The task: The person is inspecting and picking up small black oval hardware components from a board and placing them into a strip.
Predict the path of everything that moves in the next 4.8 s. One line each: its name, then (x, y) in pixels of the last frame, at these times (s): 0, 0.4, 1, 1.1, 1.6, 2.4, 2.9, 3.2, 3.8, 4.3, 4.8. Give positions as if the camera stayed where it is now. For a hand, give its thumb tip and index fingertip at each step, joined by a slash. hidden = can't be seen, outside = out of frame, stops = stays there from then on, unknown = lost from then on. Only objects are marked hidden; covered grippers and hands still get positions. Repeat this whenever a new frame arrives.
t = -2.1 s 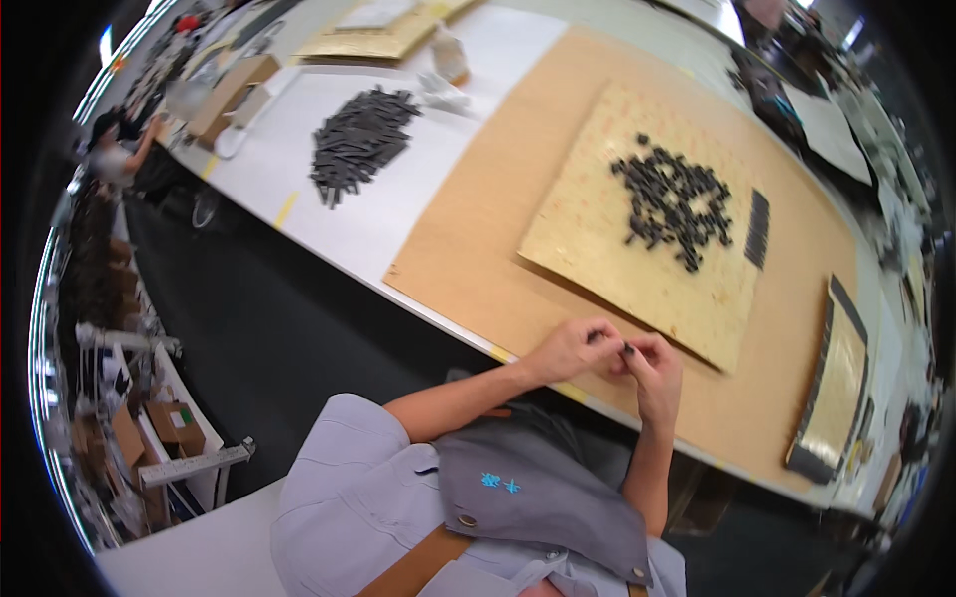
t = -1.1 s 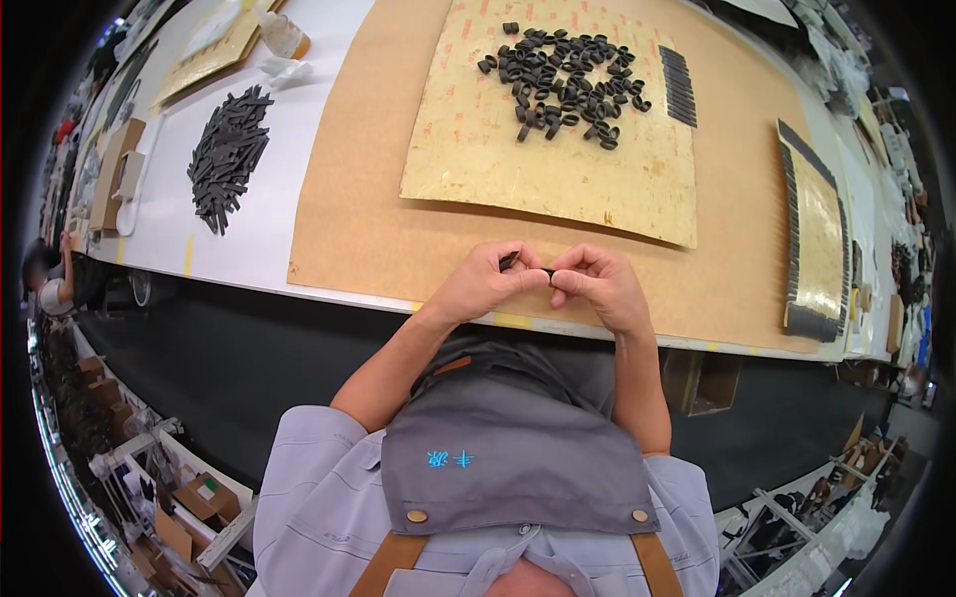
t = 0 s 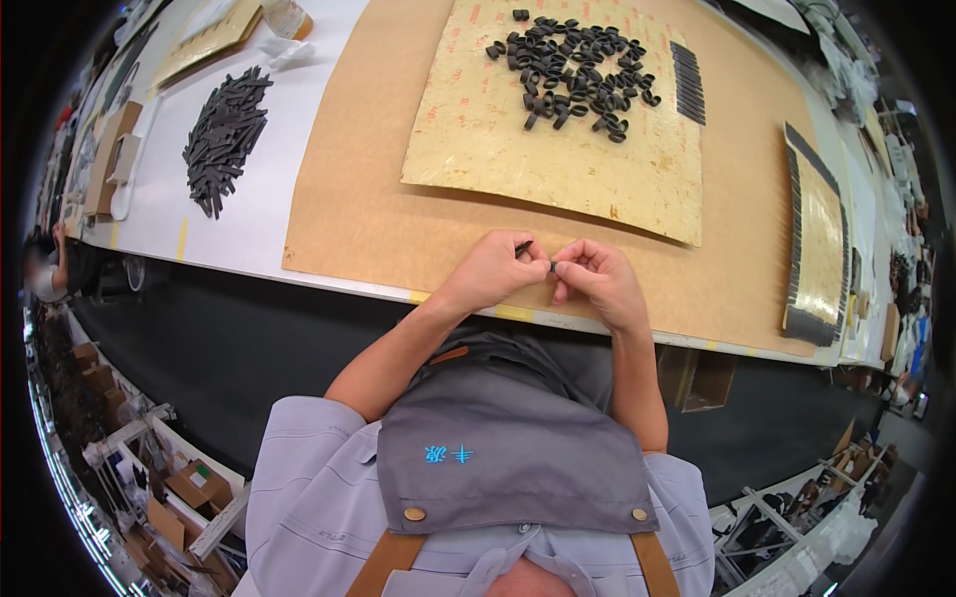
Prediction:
small bunch of black strips: (521, 249) (516, 248) (519, 243) (520, 244) (520, 245) (522, 246) (519, 250) (517, 255) (507, 252) (490, 249) (499, 239)
right hand: (560, 265)/(557, 264) (559, 265)/(556, 264) (576, 269)/(566, 260) (572, 270)/(565, 265) (561, 267)/(563, 263) (557, 269)/(560, 263) (571, 262)/(566, 265) (555, 277)/(554, 291) (559, 262)/(553, 286) (572, 181)/(581, 179) (555, 236)/(553, 237)

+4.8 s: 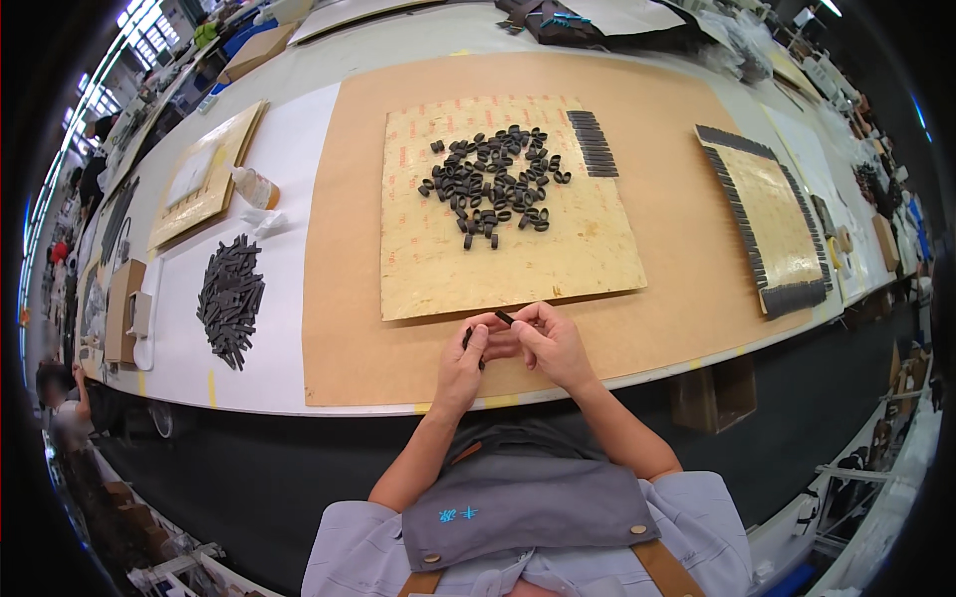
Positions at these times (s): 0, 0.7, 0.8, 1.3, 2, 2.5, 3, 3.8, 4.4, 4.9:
small black loop strip: (505, 318) (511, 359) (513, 359) (521, 357) (527, 358) (525, 357) (523, 356) (527, 353) hidden hidden
small bunch of black strips: (472, 345) (479, 351) (482, 350) (489, 348) (498, 346) (498, 347) (498, 346) (497, 344) (507, 345) (490, 345)
left hand: (485, 328)/(501, 319) (513, 361)/(500, 358) (516, 362)/(502, 359) (516, 356)/(511, 365) (519, 355)/(516, 361) (520, 354)/(517, 362) (519, 355)/(515, 363) (516, 353)/(513, 359) (531, 358)/(524, 361) (511, 344)/(521, 357)
right hand: (516, 328)/(515, 329) (521, 357)/(517, 356) (521, 358)/(518, 357) (528, 355)/(525, 355) (536, 354)/(536, 351) (533, 352)/(535, 348) (531, 352)/(535, 349) (536, 346)/(536, 355) (533, 361)/(539, 373) (519, 264)/(528, 278)

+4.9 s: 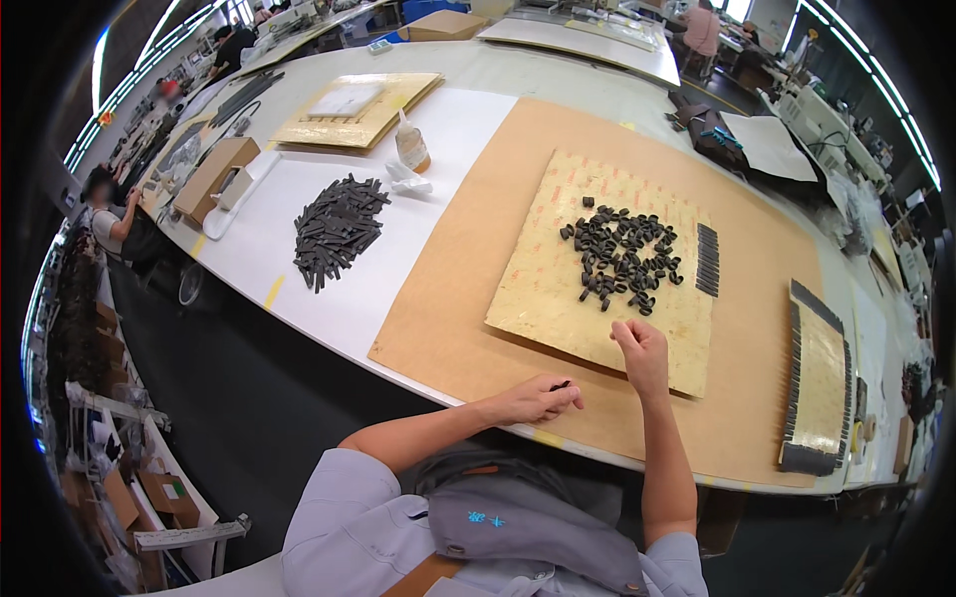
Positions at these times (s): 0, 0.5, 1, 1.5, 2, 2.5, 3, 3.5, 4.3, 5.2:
small black loop strip: hidden hidden (590, 380) (587, 396) (574, 400) (564, 400) (582, 404) (587, 405) (579, 407) (578, 406)
small bunch of black strips: (560, 387) (564, 388) (549, 382) (556, 390) (548, 391) (539, 387) (552, 387) stops
left hand: (578, 393)/(578, 409) (579, 379)/(599, 371) (569, 376)/(582, 377) (581, 397)/(580, 395) (570, 404)/(564, 404) (561, 402)/(556, 404) (576, 402)/(567, 407) stops
right hand: (615, 332)/(616, 347) (573, 392)/(567, 396) (601, 387)/(598, 389) (591, 399)/(591, 396) (582, 403)/(579, 400) (574, 406)/(570, 402) (588, 405)/(588, 404) (595, 411)/(590, 401) (589, 407)/(588, 403) (586, 405)/(589, 398)

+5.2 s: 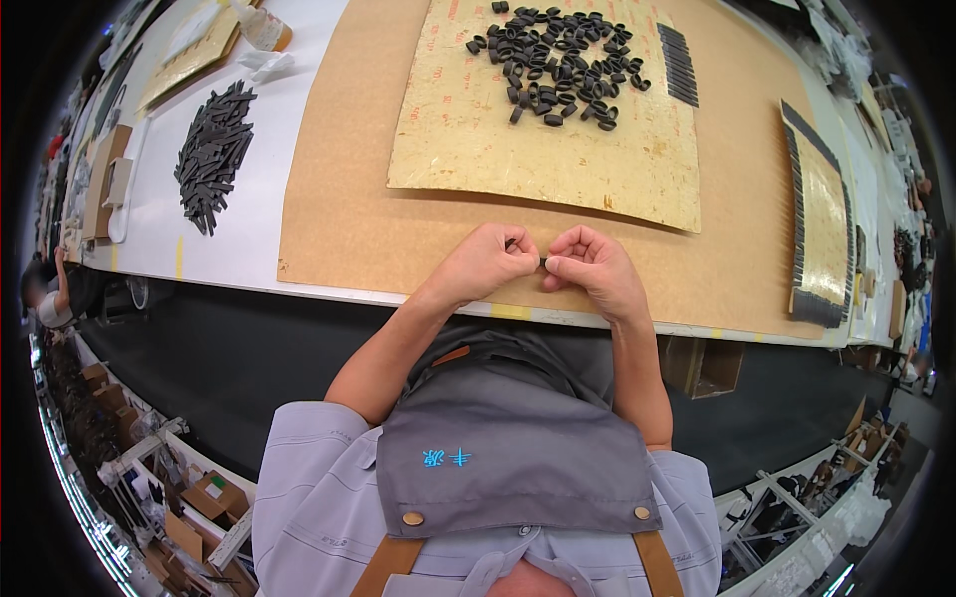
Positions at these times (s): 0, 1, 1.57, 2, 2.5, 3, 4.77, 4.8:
small black loop strip: hidden hidden hidden hidden (519, 216) (519, 245) (550, 274) (550, 274)
small bunch of black strips: (509, 243) (494, 252) (474, 228) hidden hidden hidden hidden hidden
left hand: (537, 261)/(532, 265) (525, 265)/(516, 271) (508, 238)/(506, 245) (501, 211)/(523, 209) (501, 213)/(519, 220) (508, 240)/(510, 246) (543, 270)/(536, 276) (543, 270)/(536, 276)
right hand: (553, 261)/(556, 250) (540, 267)/(543, 283) (529, 232)/(538, 243) (497, 255)/(505, 248) (541, 227)/(539, 228) (536, 248)/(534, 249) (564, 273)/(564, 271) (564, 272)/(565, 270)

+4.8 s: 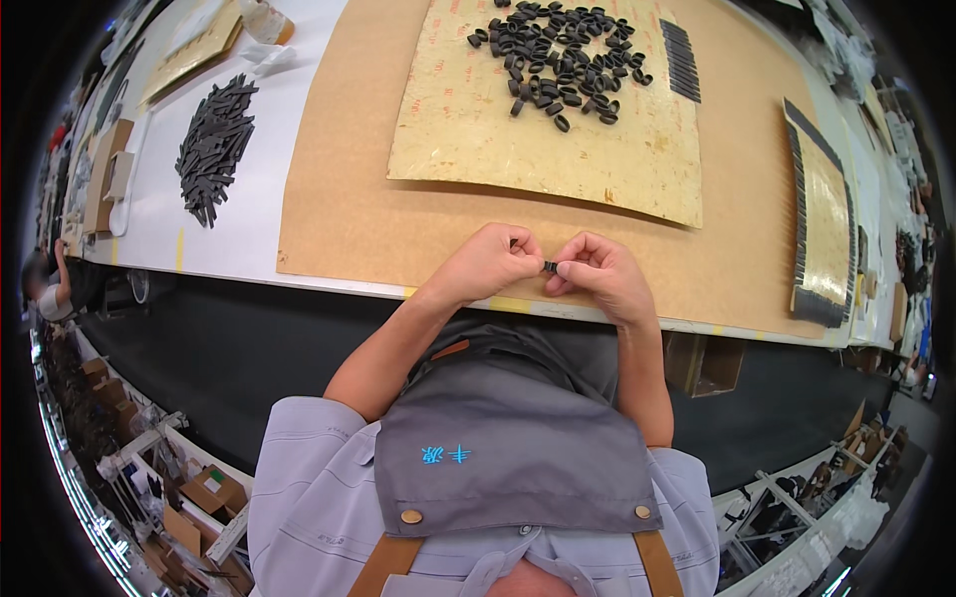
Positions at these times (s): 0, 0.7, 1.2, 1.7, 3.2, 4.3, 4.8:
small black loop strip: hidden hidden hidden hidden (545, 237) (542, 272) (544, 270)
left hand: (542, 262)/(535, 269) (542, 262)/(535, 269) (540, 267)/(536, 270) (539, 273)/(538, 264) (537, 238)/(537, 241) (538, 271)/(533, 275) (537, 266)/(534, 276)
right hand: (563, 265)/(564, 263) (556, 264)/(562, 259) (549, 263)/(555, 262) (557, 262)/(556, 286) (554, 241)/(551, 240) (551, 271)/(549, 269) (553, 269)/(551, 266)

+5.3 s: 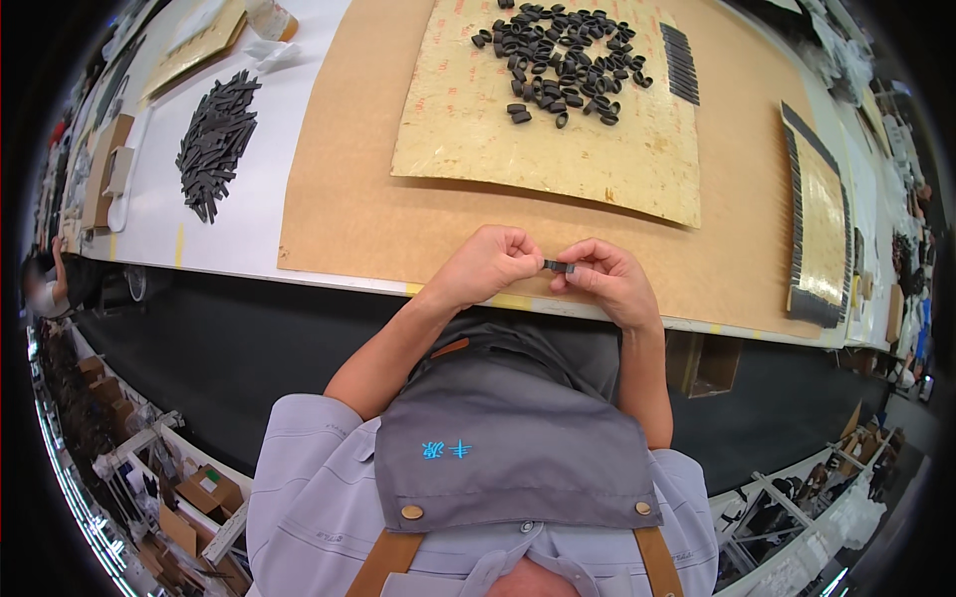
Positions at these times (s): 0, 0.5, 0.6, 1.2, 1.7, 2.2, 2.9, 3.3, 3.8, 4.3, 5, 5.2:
bunch of flat black strips: (684, 93) (684, 93) (684, 93) (684, 93) (684, 93) (684, 93) (684, 93) (684, 93) (671, 90) (650, 128) (605, 136) (604, 138)
left hand: (542, 260)/(536, 266) (542, 259)/(534, 266) (542, 260)/(534, 267) (542, 262)/(535, 267) (539, 264)/(534, 270) (537, 269)/(541, 259) (534, 275)/(539, 260) (528, 268)/(530, 262) (528, 273)/(529, 270) (589, 170)/(620, 190) (616, 123)/(639, 125) (607, 116)/(631, 120)
right hand: (573, 271)/(565, 261) (560, 263)/(562, 261) (559, 262)/(562, 261) (557, 261)/(560, 260) (552, 261)/(557, 264) (556, 257)/(555, 284) (572, 197)/(581, 214) (693, 93)/(690, 109) (686, 88)/(683, 91) (672, 135)/(675, 126) (617, 138)/(615, 134) (616, 140)/(619, 146)

